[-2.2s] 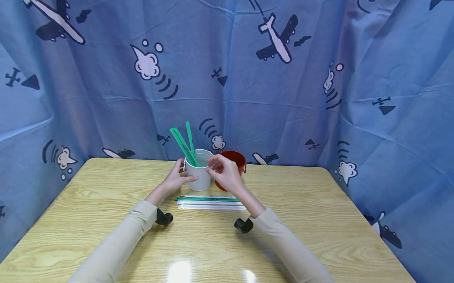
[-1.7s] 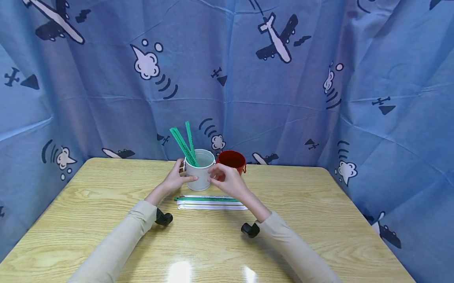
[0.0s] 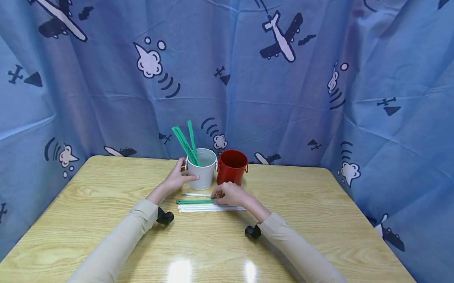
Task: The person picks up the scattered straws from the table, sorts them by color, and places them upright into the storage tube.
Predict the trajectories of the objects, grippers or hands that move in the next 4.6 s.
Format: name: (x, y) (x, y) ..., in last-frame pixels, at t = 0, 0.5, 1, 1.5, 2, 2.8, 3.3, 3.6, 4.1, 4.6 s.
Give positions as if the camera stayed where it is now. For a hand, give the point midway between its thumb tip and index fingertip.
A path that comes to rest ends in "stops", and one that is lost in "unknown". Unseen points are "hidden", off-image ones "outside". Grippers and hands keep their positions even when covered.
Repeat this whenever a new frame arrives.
green wrapped straw: (209, 202) (209, 201) (212, 199) (211, 192) (209, 177) (208, 153) (210, 136) (210, 132) (204, 147) (193, 153)
right hand: (221, 201) (220, 201) (222, 199) (223, 193) (219, 178) (217, 156) (219, 141) (219, 137) (212, 147) (214, 153)

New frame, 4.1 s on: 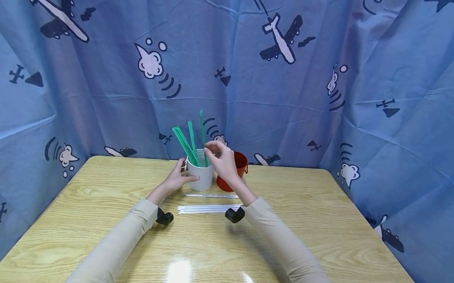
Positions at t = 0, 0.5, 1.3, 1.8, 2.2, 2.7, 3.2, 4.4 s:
green wrapped straw: (204, 147) (193, 153) stops
left hand: (202, 167) (202, 167) (199, 168) (192, 178) (200, 186) (218, 198) (222, 207) (225, 211)
right hand: (213, 147) (214, 153) (235, 155) (244, 157) (245, 161) (242, 163) stops

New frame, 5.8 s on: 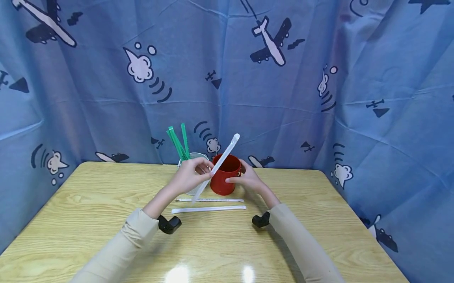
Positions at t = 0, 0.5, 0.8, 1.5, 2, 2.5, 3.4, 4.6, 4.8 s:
white wrapped straw: (215, 168) (216, 136) (217, 129) (225, 154) (236, 164) stops
left hand: (221, 172) (224, 142) (226, 136) (230, 154) (229, 159) (230, 172) (218, 201) (214, 210) (213, 212)

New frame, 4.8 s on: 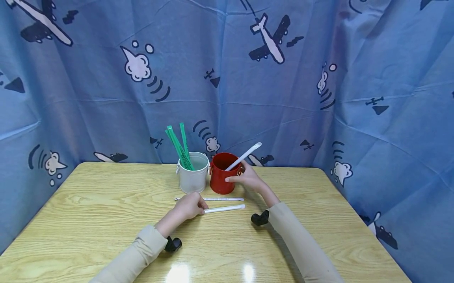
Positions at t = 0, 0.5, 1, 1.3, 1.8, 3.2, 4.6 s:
white wrapped straw: (209, 211) (205, 212) (201, 208) (201, 206) (202, 199) (224, 148) (229, 153)
left hand: (213, 211) (209, 213) (203, 209) (202, 208) (202, 199) (229, 155) (236, 157)

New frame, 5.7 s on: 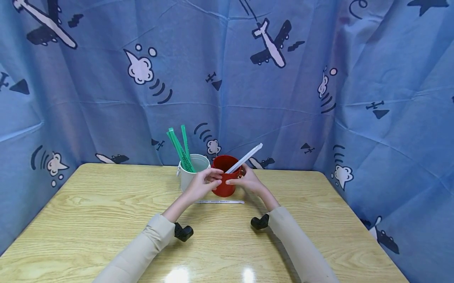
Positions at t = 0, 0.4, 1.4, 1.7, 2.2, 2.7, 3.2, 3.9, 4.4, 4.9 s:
thin white wrapped straw with print: (211, 202) (211, 202) (210, 206) (209, 208) (210, 209) (208, 209) (212, 203) (219, 186) (224, 175) (231, 164)
left hand: (229, 177) (226, 189) (218, 204) (217, 207) (219, 209) (217, 210) (218, 204) (225, 188) (231, 176) (238, 166)

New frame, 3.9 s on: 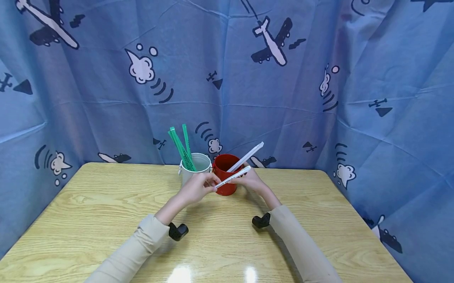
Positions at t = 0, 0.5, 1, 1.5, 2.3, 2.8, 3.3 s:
thin white wrapped straw with print: (220, 185) (225, 173) (232, 163) (234, 150) (229, 147) (234, 156) (238, 162)
left hand: (226, 187) (232, 175) (239, 165) (241, 152) (237, 146) (242, 156) (243, 157)

